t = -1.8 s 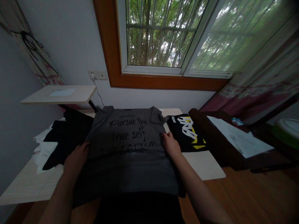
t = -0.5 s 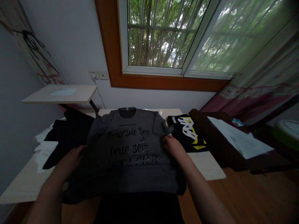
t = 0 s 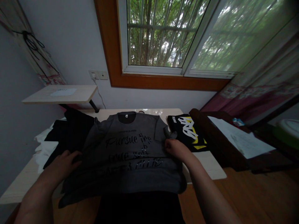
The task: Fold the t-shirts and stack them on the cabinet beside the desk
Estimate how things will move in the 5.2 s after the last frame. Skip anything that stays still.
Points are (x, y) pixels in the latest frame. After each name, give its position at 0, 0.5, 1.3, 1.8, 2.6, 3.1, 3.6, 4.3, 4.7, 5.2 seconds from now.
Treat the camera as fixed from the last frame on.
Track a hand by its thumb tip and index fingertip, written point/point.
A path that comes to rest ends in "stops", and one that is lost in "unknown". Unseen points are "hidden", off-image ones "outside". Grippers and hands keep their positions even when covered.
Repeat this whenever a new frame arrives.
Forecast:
right hand: (169, 149)/(166, 148) (165, 138)/(164, 137) (166, 113)/(167, 110) (166, 135)/(163, 132) (166, 144)/(164, 137) (157, 144)/(154, 141) (159, 142)/(155, 139) (145, 124)/(147, 118) (146, 124)/(148, 118) (146, 138)/(146, 130)

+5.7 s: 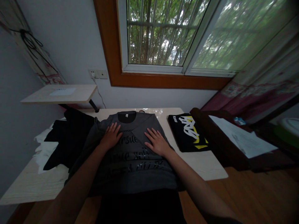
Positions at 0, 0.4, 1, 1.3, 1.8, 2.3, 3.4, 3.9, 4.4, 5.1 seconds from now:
right hand: (146, 143)/(145, 133) (144, 131)/(146, 124) (145, 127)/(148, 120) (145, 132)/(147, 125) (145, 139)/(146, 130) unknown

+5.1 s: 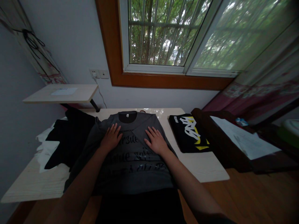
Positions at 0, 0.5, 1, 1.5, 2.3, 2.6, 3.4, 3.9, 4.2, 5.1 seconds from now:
gray t-shirt with black lettering: (130, 159) (130, 159) (130, 160) (130, 160) (130, 160) (133, 160) (134, 160) (134, 161) stops
left hand: (122, 135)/(120, 127) (122, 135)/(120, 127) (121, 135)/(120, 127) (122, 135)/(120, 127) (122, 138)/(121, 130) (130, 146)/(130, 136) (125, 165)/(127, 153) (114, 164)/(118, 163) (121, 164)/(123, 163) (103, 129)/(103, 122)

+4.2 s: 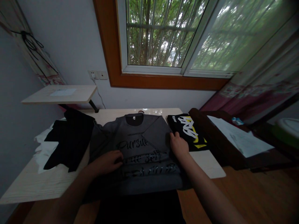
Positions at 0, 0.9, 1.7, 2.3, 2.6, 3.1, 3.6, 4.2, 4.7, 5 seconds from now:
left hand: (120, 163)/(122, 162) (102, 129)/(102, 122) (93, 136)/(91, 131) (82, 129)/(83, 124) (116, 148)/(121, 144) (101, 156)/(107, 143) (90, 159)/(94, 150) (94, 160)/(95, 159) (86, 157)/(89, 152) (88, 159)/(94, 154)
right hand: (174, 138)/(172, 137) (150, 134)/(147, 129) (151, 134)/(148, 129) (150, 134)/(148, 130) (143, 136)/(139, 132) (132, 141)/(131, 128) (133, 137)/(133, 129) (120, 128)/(117, 127) (105, 127)/(102, 120) (109, 126)/(109, 119)

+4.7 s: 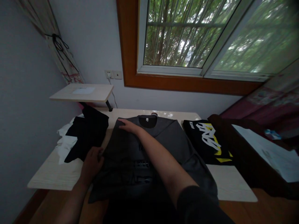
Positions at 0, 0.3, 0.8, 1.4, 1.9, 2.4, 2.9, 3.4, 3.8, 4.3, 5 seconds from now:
gray t-shirt with black lettering: (148, 166) (147, 165) (148, 166) (148, 167) (149, 166) (150, 167) (149, 168) (149, 167) (148, 164) (146, 157) (146, 154)
left hand: (101, 156)/(103, 150) (102, 158)/(108, 153) (107, 151)/(108, 150) (131, 129)/(129, 123) (129, 128)/(128, 121) (130, 149)/(134, 140) (125, 145)/(127, 137) (124, 130)/(123, 125) (123, 125)/(122, 120) (124, 118)/(122, 114) (123, 117)/(124, 112)
right hand: (119, 127)/(116, 120) (123, 126)/(123, 119) (144, 141)/(141, 132) (167, 130)/(166, 125) (169, 132)/(170, 125) (170, 148)/(168, 138) (174, 144)/(173, 136) (173, 130)/(174, 126) (171, 127)/(172, 122) (169, 120)/(170, 116) (168, 119)/(169, 115)

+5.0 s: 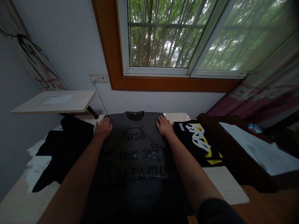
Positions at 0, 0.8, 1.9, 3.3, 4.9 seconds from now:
left hand: (110, 125)/(110, 119) (108, 151)/(111, 142) (106, 144)/(107, 137) (101, 159)/(104, 153) (93, 152)/(103, 142)
right hand: (157, 122)/(159, 117) (162, 142)/(162, 134) (162, 140)/(162, 133) (168, 153)/(165, 147) (169, 148)/(164, 139)

